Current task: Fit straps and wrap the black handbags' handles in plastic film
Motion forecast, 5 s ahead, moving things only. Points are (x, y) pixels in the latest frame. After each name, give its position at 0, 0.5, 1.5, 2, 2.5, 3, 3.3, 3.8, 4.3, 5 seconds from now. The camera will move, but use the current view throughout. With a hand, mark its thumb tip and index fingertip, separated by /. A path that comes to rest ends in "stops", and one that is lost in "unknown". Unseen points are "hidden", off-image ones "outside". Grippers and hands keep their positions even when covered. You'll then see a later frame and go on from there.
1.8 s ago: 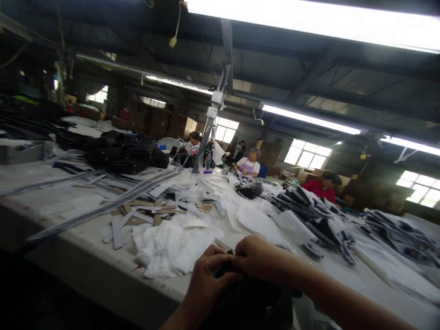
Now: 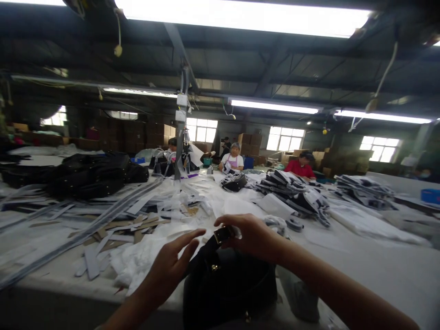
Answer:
black handbag with buckled strap: (230, 289) (241, 278) (242, 285) (238, 292) (238, 291) (241, 279) (251, 280) (260, 280) (262, 282) (251, 289)
left hand: (199, 242)/(204, 233) (230, 237)/(230, 242) (236, 236)/(238, 248) (241, 237)/(239, 251) (239, 237)/(232, 247) (227, 215)/(231, 218) (248, 202)/(253, 218) (254, 212)/(258, 224) (249, 224)/(251, 233) (238, 251)/(240, 244)
right hand: (223, 247)/(215, 227) (235, 224)/(228, 219) (259, 229)/(246, 242) (259, 221)/(241, 222) (245, 235)/(230, 231) (232, 239)/(220, 234) (231, 239)/(218, 250) (236, 239)/(224, 255) (233, 252)/(225, 244) (231, 279)/(247, 234)

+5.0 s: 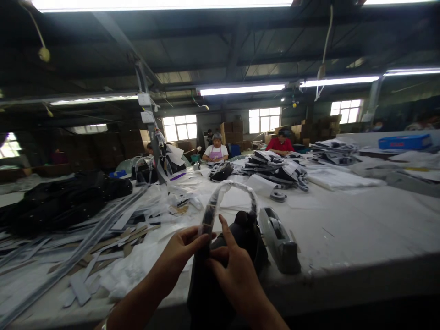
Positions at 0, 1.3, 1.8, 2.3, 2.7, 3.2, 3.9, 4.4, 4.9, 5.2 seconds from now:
black handbag with buckled strap: (228, 264) (217, 268) (223, 249) (227, 240) (225, 239) (219, 242) (216, 247) (216, 242) (218, 246) (224, 246)
left hand: (211, 235)/(216, 228) (191, 259)/(197, 259) (198, 245)/(201, 243) (201, 236)/(202, 238) (202, 238)/(203, 240) (200, 241)/(202, 238) (201, 242)/(201, 242) (199, 241)/(200, 240) (195, 275)/(198, 275) (194, 266)/(198, 267)
right hand: (212, 261)/(222, 217) (210, 249)/(204, 244) (208, 241)/(205, 234) (208, 239)/(203, 234) (206, 239)/(207, 235) (203, 240)/(206, 237) (205, 242)/(212, 238) (205, 241)/(212, 237) (213, 241)/(212, 232) (221, 267)/(219, 268)

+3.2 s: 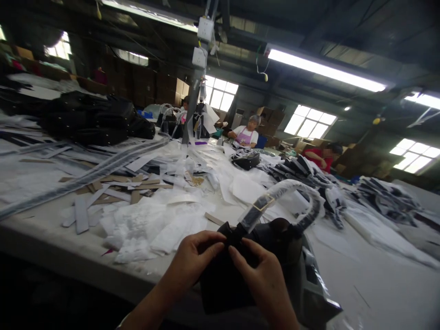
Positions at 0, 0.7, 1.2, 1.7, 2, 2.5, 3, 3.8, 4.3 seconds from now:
black handbag with buckled strap: (251, 261) (243, 263) (246, 258) (243, 260) (248, 261) (269, 272) (267, 274) (256, 282) (255, 283)
left hand: (225, 245)/(227, 241) (226, 246)/(224, 243) (222, 243)/(223, 240) (200, 272)/(202, 271) (204, 265)/(205, 263) (261, 235)/(259, 230) (246, 237)/(250, 231) (263, 236)/(262, 220) (248, 252)/(249, 240)
right hand: (231, 247)/(230, 239) (231, 249)/(236, 243) (231, 247)/(236, 241) (244, 256)/(243, 241) (240, 290)/(239, 291) (244, 284)/(239, 287) (258, 264)/(248, 265) (274, 226)/(263, 225) (273, 246)/(265, 229)

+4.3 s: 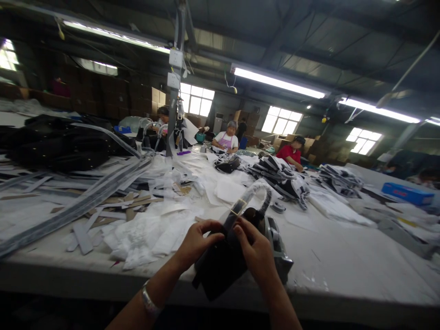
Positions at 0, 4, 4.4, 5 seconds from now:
black handbag with buckled strap: (228, 252) hidden (242, 251) (243, 250)
clear plastic film sheet: hidden (182, 231) (190, 273) (194, 282)
left hand: (223, 235)/(224, 227) (183, 220)/(183, 215) (186, 272)/(184, 251) (202, 266)/(195, 249)

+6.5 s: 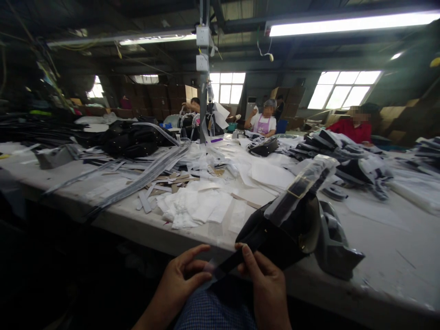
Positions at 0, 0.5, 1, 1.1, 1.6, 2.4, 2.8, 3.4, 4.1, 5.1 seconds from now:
black handbag with buckled strap: (280, 231) (286, 228) (289, 223) (288, 224) (282, 221) (282, 224) (285, 225) (282, 233) hidden (282, 226)
clear plastic film sheet: (217, 268) (238, 264) (244, 256) (243, 256) (247, 245) (247, 251) (252, 240) (252, 242) hidden (249, 247)
piece of clear tape: hidden hidden hidden hidden hidden hidden hidden hidden (352, 256) (255, 251)
left hand: (213, 275)/(210, 248) (250, 244)/(244, 229) (250, 237)/(248, 236) (249, 241)/(247, 243) (248, 240)/(251, 238) (236, 281)/(245, 271) (260, 247)/(254, 247) (259, 251)/(250, 245) unknown
right hand: (244, 249)/(237, 250) (259, 252)/(249, 270) (254, 238)/(251, 251) (253, 237)/(251, 251) (251, 228)/(251, 250) (257, 232)/(256, 257) (263, 239)/(263, 265) (354, 236)/(344, 243) (357, 262)/(350, 263) (256, 245)/(253, 261)

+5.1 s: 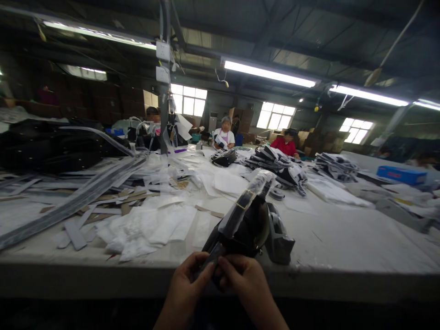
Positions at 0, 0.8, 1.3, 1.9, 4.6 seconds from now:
black handbag with buckled strap: (239, 231) (239, 229) (241, 230) (234, 241) (238, 229)
left hand: (216, 263)/(214, 261) (217, 263)/(214, 281) (214, 266)/(213, 286) (218, 268)/(220, 284) (197, 235)/(196, 233)
right hand: (217, 255)/(216, 273) (218, 261)/(210, 263) (220, 272)/(206, 259) (270, 196)/(260, 197) (213, 263)/(207, 260)

